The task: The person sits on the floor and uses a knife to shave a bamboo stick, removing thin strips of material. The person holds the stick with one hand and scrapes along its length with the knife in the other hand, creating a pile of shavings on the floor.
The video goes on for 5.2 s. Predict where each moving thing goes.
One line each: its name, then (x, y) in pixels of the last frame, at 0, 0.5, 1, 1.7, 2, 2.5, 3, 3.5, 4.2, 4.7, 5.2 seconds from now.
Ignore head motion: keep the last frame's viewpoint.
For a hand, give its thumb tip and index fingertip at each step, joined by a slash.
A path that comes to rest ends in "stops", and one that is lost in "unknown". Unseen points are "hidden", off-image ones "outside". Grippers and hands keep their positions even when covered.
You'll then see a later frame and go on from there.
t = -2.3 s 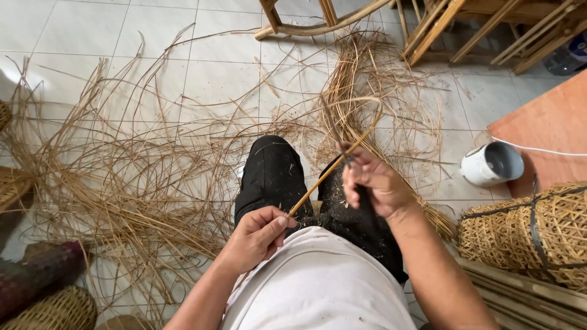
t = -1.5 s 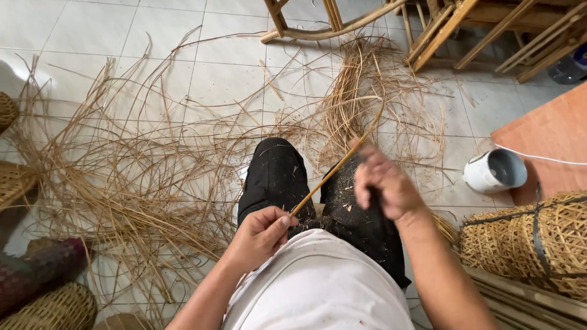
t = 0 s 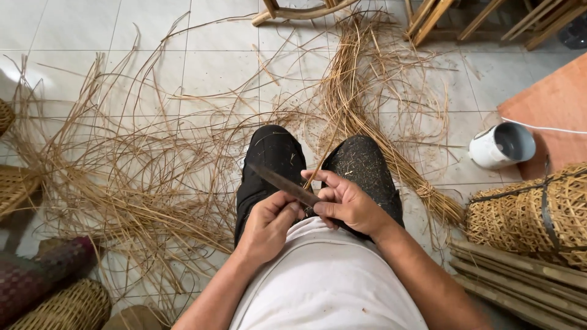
knife with black handle: (303, 195) (296, 196) (293, 198) (297, 197) (293, 202) (291, 205) (309, 188) (307, 200) (309, 194) (338, 158) (306, 199)
left hand: (293, 205)/(306, 202) (301, 203)/(304, 212) (302, 204)/(310, 201) (292, 202)/(303, 198) (294, 209)/(299, 199) (294, 209)/(302, 210) (293, 210)/(298, 204) (290, 204)/(295, 202) (291, 206)/(296, 203) (284, 214)/(290, 209) (284, 205)/(290, 200)
right hand: (314, 209)/(304, 174) (310, 210)/(300, 180) (308, 211)/(298, 179) (311, 210)/(300, 173) (310, 215)/(301, 173) (309, 217)/(302, 175) (319, 203)/(308, 168) (315, 215)/(296, 187) (318, 204)/(307, 178) (342, 168)/(329, 146) (313, 212)/(295, 185)

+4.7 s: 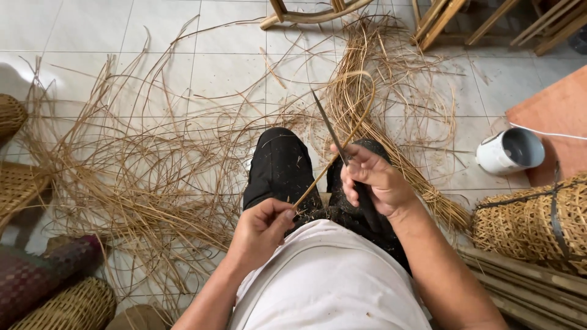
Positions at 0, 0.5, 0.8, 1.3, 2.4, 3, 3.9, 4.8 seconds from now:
knife with black handle: (345, 160) (313, 201) (361, 138) (360, 154) (336, 171) (315, 189) (300, 196) (302, 200)
left hand: (290, 215)/(296, 211) (291, 206)/(297, 201) (286, 216)/(291, 216) (290, 213)/(296, 218) (298, 209)/(302, 211) (300, 207)/(305, 205) (315, 201)/(319, 208) (303, 213)/(314, 195)
right hand: (349, 170)/(336, 149) (320, 214)/(302, 187) (365, 155)/(355, 128) (357, 162)/(344, 133) (341, 181)/(324, 150) (324, 204)/(308, 173) (316, 213)/(306, 179) (318, 214)/(308, 175)

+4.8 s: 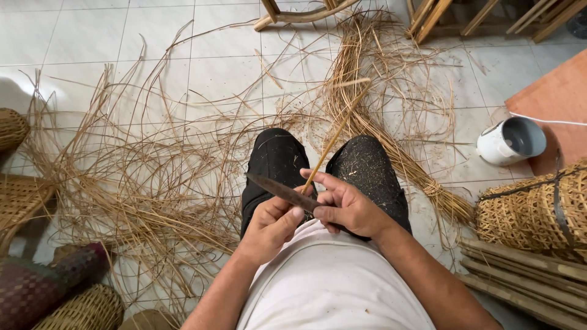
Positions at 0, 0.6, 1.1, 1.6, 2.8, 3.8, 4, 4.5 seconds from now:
knife with black handle: (299, 199) (293, 205) (295, 207) (293, 195) (342, 169) (318, 193) (362, 146) (360, 198)
left hand: (300, 213)/(311, 193) (290, 201)/(302, 183) (294, 211)/(307, 194) (297, 203)/(308, 206) (306, 204)/(312, 190) (298, 205)/(306, 204) (296, 210)/(303, 210) (294, 207)/(297, 211)
right hand: (315, 213)/(304, 174) (311, 218)/(298, 180) (312, 218)/(302, 173) (311, 207)/(311, 158) (326, 193)/(330, 193) (327, 207)/(307, 181) (364, 158)/(348, 132) (342, 192)/(322, 163)

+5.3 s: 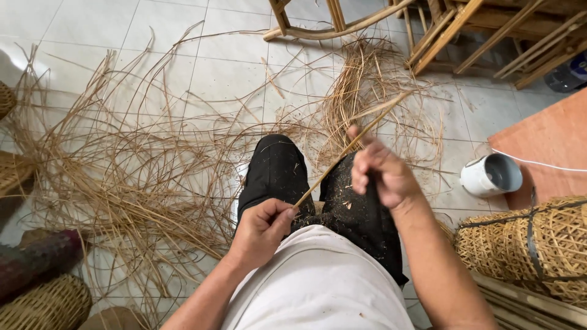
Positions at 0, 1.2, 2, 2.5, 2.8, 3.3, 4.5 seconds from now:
knife with black handle: (365, 156) (349, 158) (350, 185) (328, 226) (350, 233) (315, 211) (338, 190)
long thin bamboo strip: (321, 179) (316, 181) (308, 179) (332, 187) (326, 221) (332, 191) (321, 195)
left hand: (292, 212)/(297, 214) (286, 213)/(296, 227) (284, 209)/(294, 216) (237, 151)/(249, 136) (318, 223)/(311, 218) (308, 214)/(318, 211) (300, 216)/(302, 209)
right hand: (362, 158)/(346, 134) (351, 173)/(334, 147) (339, 176)/(321, 156) (347, 230)/(335, 225) (357, 240)/(342, 233) (322, 228)/(305, 204) (341, 200)/(331, 177)

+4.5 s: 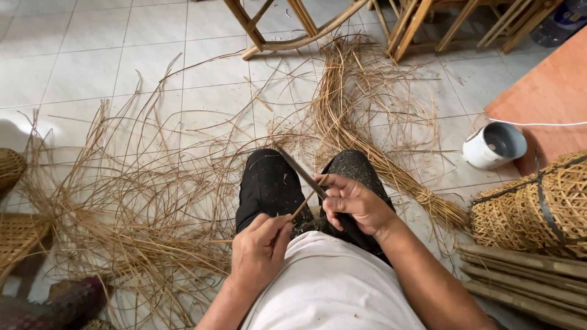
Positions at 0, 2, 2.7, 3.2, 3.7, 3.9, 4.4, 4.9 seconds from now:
knife with black handle: (322, 193) (426, 201) (376, 206) (338, 212) (395, 201) (399, 210) (324, 224) (342, 204)
long thin bamboo strip: (305, 202) (328, 128) (335, 197) (335, 190) (323, 221) (312, 205) (347, 210) (324, 196)
left hand: (287, 226)/(289, 219) (18, 184)/(22, 152) (315, 210)/(316, 207) (306, 221)/(312, 234) (288, 254)/(291, 268) (284, 243)/(288, 255) (313, 224)/(324, 223) (296, 222)/(299, 223)
right hand: (326, 202)/(313, 182) (437, 174)/(428, 168) (376, 188)/(356, 180) (343, 229)/(336, 210) (391, 182)/(384, 156) (387, 192)/(373, 162) (331, 239)/(310, 215) (345, 221)/(325, 192)

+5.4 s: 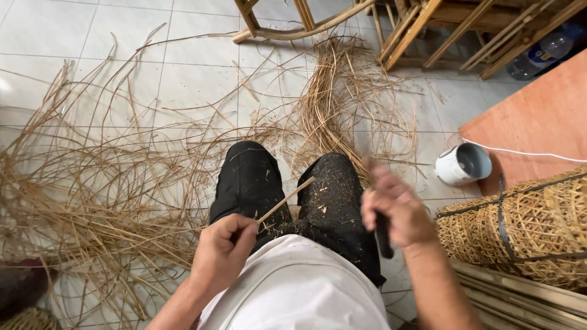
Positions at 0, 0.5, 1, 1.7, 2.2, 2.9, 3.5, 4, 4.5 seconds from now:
knife with black handle: (378, 206) (393, 199) (329, 212) (323, 195) (330, 185) (322, 194) (364, 174) (319, 204) (313, 215)
long thin bamboo strip: (285, 200) (291, 207) (319, 215) (311, 182) (318, 189) (310, 193) (319, 185) (327, 190) (324, 183)
left hand: (253, 228)/(254, 235) (261, 234)/(263, 238) (293, 233)/(292, 239) (288, 196)/(288, 203) (295, 208)/(296, 210) (284, 214)/(285, 216) (280, 211)/(281, 216) (285, 223)/(282, 227) (282, 213)/(281, 220)
right hand: (371, 194)/(366, 199) (390, 183)/(385, 156) (335, 233)/(326, 200) (320, 207)/(316, 187) (330, 199)/(323, 170) (326, 211)/(318, 176) (365, 186)/(355, 157) (325, 221)/(314, 187) (316, 233)/(300, 197)

